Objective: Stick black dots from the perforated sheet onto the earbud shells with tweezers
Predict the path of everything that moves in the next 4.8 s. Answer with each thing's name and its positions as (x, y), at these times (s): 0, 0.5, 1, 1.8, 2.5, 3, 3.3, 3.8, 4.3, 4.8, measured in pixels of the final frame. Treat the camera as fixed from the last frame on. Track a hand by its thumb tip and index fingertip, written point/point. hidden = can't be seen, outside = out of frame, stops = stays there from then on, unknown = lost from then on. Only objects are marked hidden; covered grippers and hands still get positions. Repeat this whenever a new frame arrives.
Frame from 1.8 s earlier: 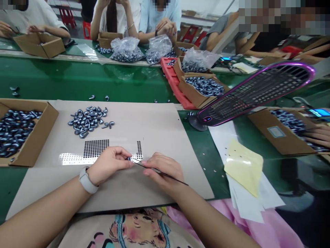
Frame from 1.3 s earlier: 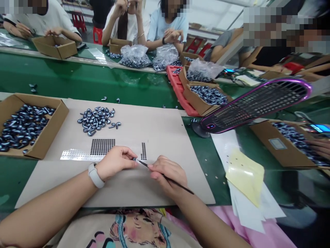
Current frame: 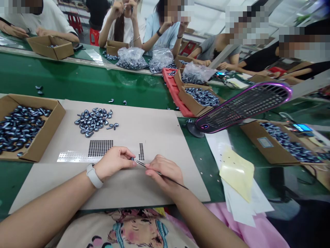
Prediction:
black tweezers: (162, 175) (164, 170) (159, 157) (247, 178) (239, 175) (167, 148) (159, 145) stops
metallic blue earbud shell: (133, 159) (133, 160) (132, 158) (128, 159) (131, 158) (132, 158) (133, 149) stops
left hand: (138, 165)/(135, 159) (138, 166)/(136, 159) (137, 166)/(135, 158) (135, 161)/(128, 157) (138, 162)/(133, 157) (137, 163)/(135, 157) (136, 153)/(137, 148) (137, 150)/(138, 145) stops
right hand: (146, 172)/(143, 171) (151, 164)/(148, 167) (157, 148)/(151, 153) (238, 165)/(233, 168) (224, 162)/(227, 164) (150, 148)/(151, 147) (145, 147)/(147, 148) stops

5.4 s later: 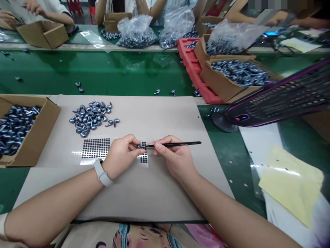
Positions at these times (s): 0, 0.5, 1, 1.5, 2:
black tweezers: (173, 145) (172, 145) (172, 162) stops
right hand: (154, 143)/(158, 145) (153, 145)/(156, 146) (149, 153)/(153, 154) (149, 155)/(153, 160) (150, 156)/(154, 160)

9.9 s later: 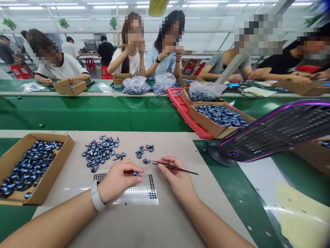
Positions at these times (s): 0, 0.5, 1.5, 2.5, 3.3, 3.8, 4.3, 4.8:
black tweezers: (174, 168) (179, 172) (171, 220) (176, 222) (183, 223) (182, 229) (187, 230) (189, 232)
metallic blue earbud shell: (136, 174) (136, 176) (134, 195) (135, 197) (134, 198) (135, 200) stops
left hand: (144, 179)/(145, 174) (148, 186)/(139, 175) (141, 197)/(140, 190) (142, 201)/(141, 193) (142, 200)/(141, 192) (141, 202)/(142, 195) (143, 205)/(144, 195) (147, 208)/(146, 197)
right hand: (158, 163)/(161, 160) (161, 165)/(164, 166) (162, 215)/(156, 207) (160, 212)/(155, 207) (167, 212)/(161, 209) (161, 215)/(156, 214) (161, 216)/(156, 214) (163, 217)/(158, 212)

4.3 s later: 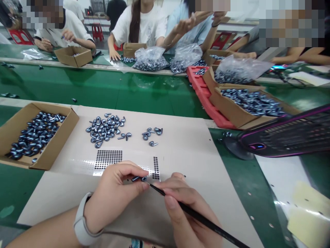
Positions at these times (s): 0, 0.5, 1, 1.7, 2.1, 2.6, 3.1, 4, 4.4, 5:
black tweezers: (197, 216) (200, 218) (194, 215) (204, 218) (200, 221) (207, 226) (228, 224) (224, 189) (216, 188) (214, 186)
metallic blue earbud shell: (153, 143) (153, 143) (153, 143) (153, 143) (153, 143) (153, 143) (153, 143) (156, 157) (158, 163) (165, 161)
left hand: (148, 184)/(150, 175) (152, 188)/(152, 178) (152, 190)/(152, 177) (151, 191)/(152, 180) (150, 191)/(151, 181) (149, 189)/(152, 181) (50, 118)/(46, 116) (155, 157)/(158, 155) (163, 165)/(165, 161) (143, 142)/(148, 135)
right hand: (167, 197)/(164, 195) (168, 198)/(166, 193) (168, 199)/(164, 193) (175, 201)/(172, 198) (173, 201)/(166, 199) (166, 199)/(163, 199) (188, 198)/(182, 199) (198, 169)/(193, 171) (191, 169)/(186, 172) (191, 169)/(186, 172)

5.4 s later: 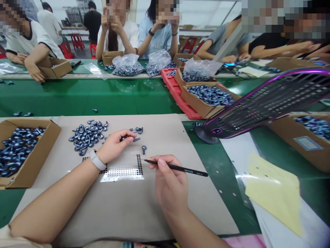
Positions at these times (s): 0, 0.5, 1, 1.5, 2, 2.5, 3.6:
black tweezers: (176, 167) (174, 165) (176, 166) (175, 189) (168, 197) (164, 198) (169, 200)
pair of metallic blue earbud shells: (132, 139) (132, 146) (133, 148) (123, 163) (122, 165) stops
left hand: (133, 137)/(136, 137) (145, 155)/(142, 146) (146, 157)/(145, 149) (133, 164)/(131, 157) (131, 168)/(131, 162) (129, 167)/(131, 163) (129, 165)/(132, 164)
right hand: (160, 157)/(157, 161) (164, 156)/(162, 160) (163, 157)/(161, 159) (152, 176)/(152, 172) (143, 182)/(142, 177) stops

